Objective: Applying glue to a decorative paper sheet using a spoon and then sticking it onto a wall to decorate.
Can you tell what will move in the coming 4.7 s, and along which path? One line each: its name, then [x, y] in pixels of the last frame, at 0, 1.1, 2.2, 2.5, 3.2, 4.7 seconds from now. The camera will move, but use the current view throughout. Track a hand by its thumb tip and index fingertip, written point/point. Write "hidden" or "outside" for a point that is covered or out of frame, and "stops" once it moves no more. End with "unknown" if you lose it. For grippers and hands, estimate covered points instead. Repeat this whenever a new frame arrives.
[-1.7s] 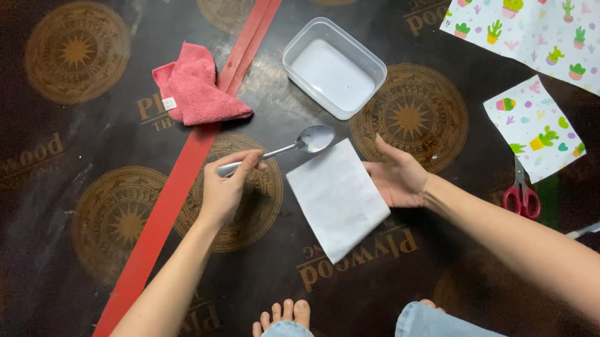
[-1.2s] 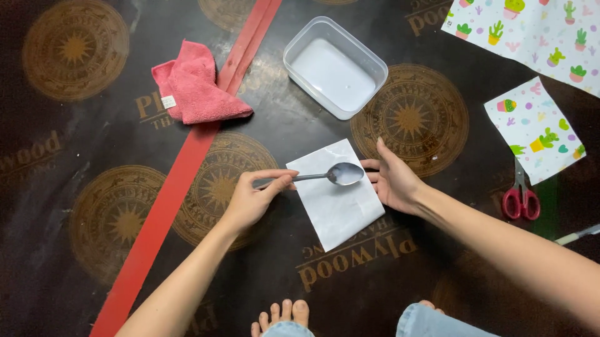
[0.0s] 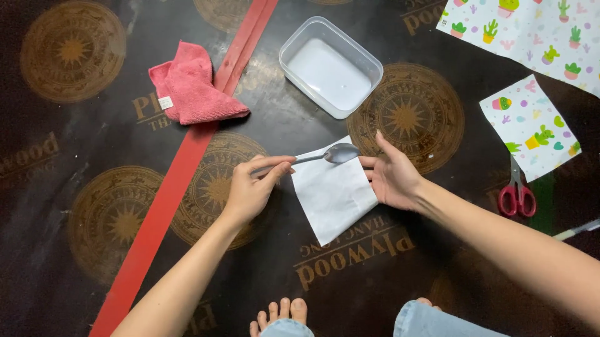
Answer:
metal spoon: [309, 159] [309, 169] [291, 149] [306, 171] [310, 156] [311, 69]
small cactus-print paper sheet with white back: [333, 191] [330, 197] [329, 206] [329, 203] [329, 201] [321, 182]
left hand: [289, 164]/[292, 157] [288, 165]/[293, 164] [272, 149]/[275, 144] [287, 168]/[290, 163] [289, 156]/[292, 151] [232, 125]/[222, 100]
right hand: [376, 131]/[338, 161] [378, 129]/[334, 164] [380, 129]/[334, 164] [378, 129]/[333, 164] [388, 125]/[336, 162] [393, 106]/[368, 118]

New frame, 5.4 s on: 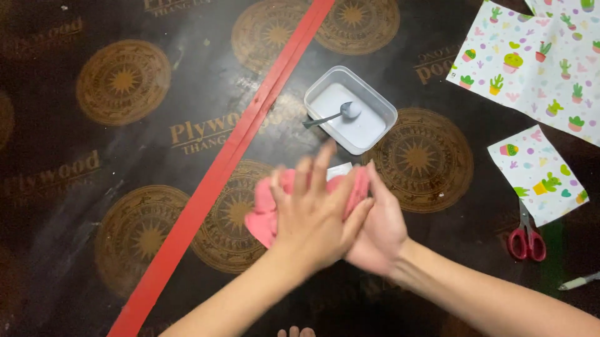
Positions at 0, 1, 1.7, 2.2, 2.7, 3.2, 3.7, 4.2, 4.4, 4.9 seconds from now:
pink cloth: [295, 198] [293, 183] [354, 201] [351, 231] [336, 201] [238, 141] [223, 144] stops
left hand: [371, 203]/[354, 168] [289, 124]/[303, 159] [361, 184]/[369, 163] [346, 211]/[367, 192] [332, 187]/[354, 164] [249, 124]/[221, 102] [418, 248]/[440, 218] [323, 203]/[323, 199] [312, 226]/[312, 224] [326, 252]/[337, 238]
right hand: [363, 159]/[306, 178] [372, 166]/[309, 192] [394, 147]/[333, 159] [349, 196]/[344, 204] [343, 175]/[343, 179] [409, 152]/[402, 154] [377, 163]/[357, 168] [407, 162]/[405, 160] [432, 151]/[438, 177] [390, 179]/[388, 185]

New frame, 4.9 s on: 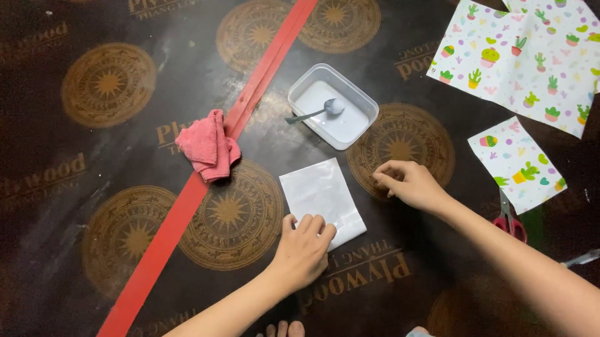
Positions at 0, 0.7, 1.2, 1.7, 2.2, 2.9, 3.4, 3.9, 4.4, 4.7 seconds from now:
small cactus-print paper sheet with white back: [322, 204] [321, 203] [318, 195] [314, 194] [314, 194] [313, 192] [311, 193] [337, 166] [482, 49] outside
left hand: [315, 250]/[325, 236] [338, 262]/[328, 238] [318, 230]/[312, 218] [316, 222]/[313, 221] [315, 221]/[309, 216] [309, 227]/[309, 204] [265, 203]/[257, 161] [261, 175]/[254, 144] [321, 60]/[320, 31] [404, 2]/outside
right hand: [375, 175]/[374, 181] [364, 203]/[347, 205] [376, 176]/[350, 178] [374, 167]/[342, 182] [337, 206]/[332, 203] [325, 218]/[327, 217] [332, 204]/[333, 202] [364, 146]/[367, 144] [485, 40]/[485, 43] [496, 3]/[496, 5]

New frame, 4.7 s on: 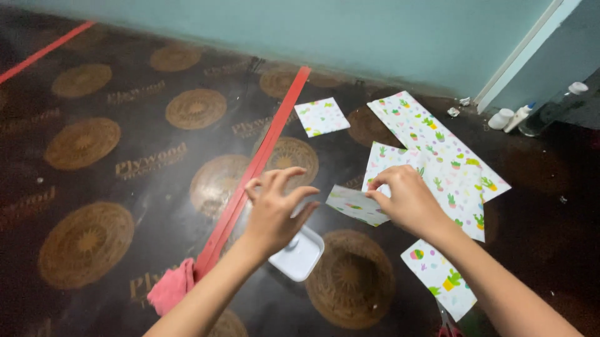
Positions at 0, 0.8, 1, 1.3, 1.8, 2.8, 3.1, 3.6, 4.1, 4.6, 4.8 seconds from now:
small cactus-print paper sheet with white back: [356, 205] [405, 108] [484, 5] hidden hidden hidden hidden hidden hidden hidden hidden
left hand: [313, 203]/[313, 193] outside unknown
right hand: [371, 194]/[372, 194] [412, 82]/[417, 89] outside unknown

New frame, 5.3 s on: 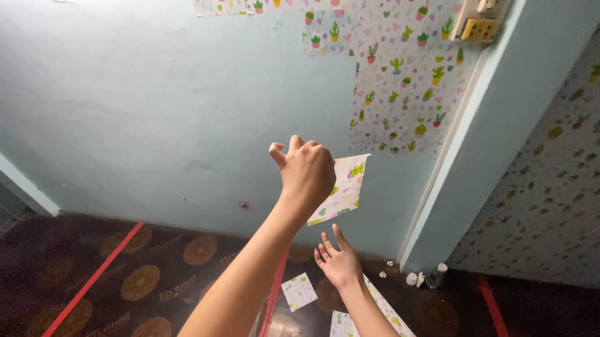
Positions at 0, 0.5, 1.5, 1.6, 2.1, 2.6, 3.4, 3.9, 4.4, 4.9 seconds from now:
small cactus-print paper sheet with white back: [338, 190] [318, 159] [321, 130] [322, 125] [328, 89] [335, 81] stops
left hand: [311, 166]/[319, 180] [292, 137]/[297, 150] [306, 109]/[304, 115] [305, 105]/[305, 110] [304, 89]/[304, 92] [310, 84]/[310, 87] [312, 80]/[311, 82] stops
right hand: [333, 231]/[334, 225] [317, 193]/[315, 194] [339, 143]/[339, 147] [342, 137]/[343, 141] [356, 86]/[359, 87] [360, 80]/[360, 82] [362, 78]/[362, 80] stops

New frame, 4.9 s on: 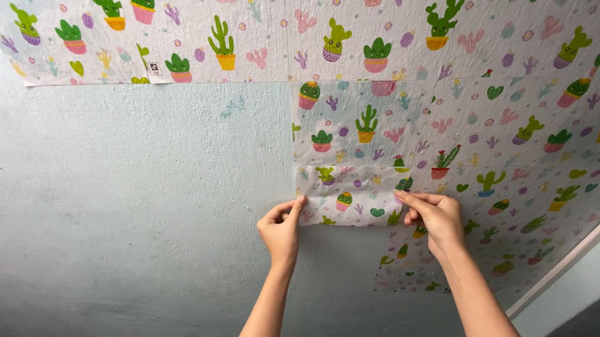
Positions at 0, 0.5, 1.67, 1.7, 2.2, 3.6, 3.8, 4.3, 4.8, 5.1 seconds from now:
right hand: [398, 192]/[403, 194] [397, 191]/[403, 194] [397, 190]/[402, 196] [397, 190]/[402, 196] [397, 194]/[407, 211] [391, 215]/[393, 227] [390, 218]/[393, 229] [432, 214]/[420, 220] [404, 200]/[402, 168] [406, 199]/[415, 161]

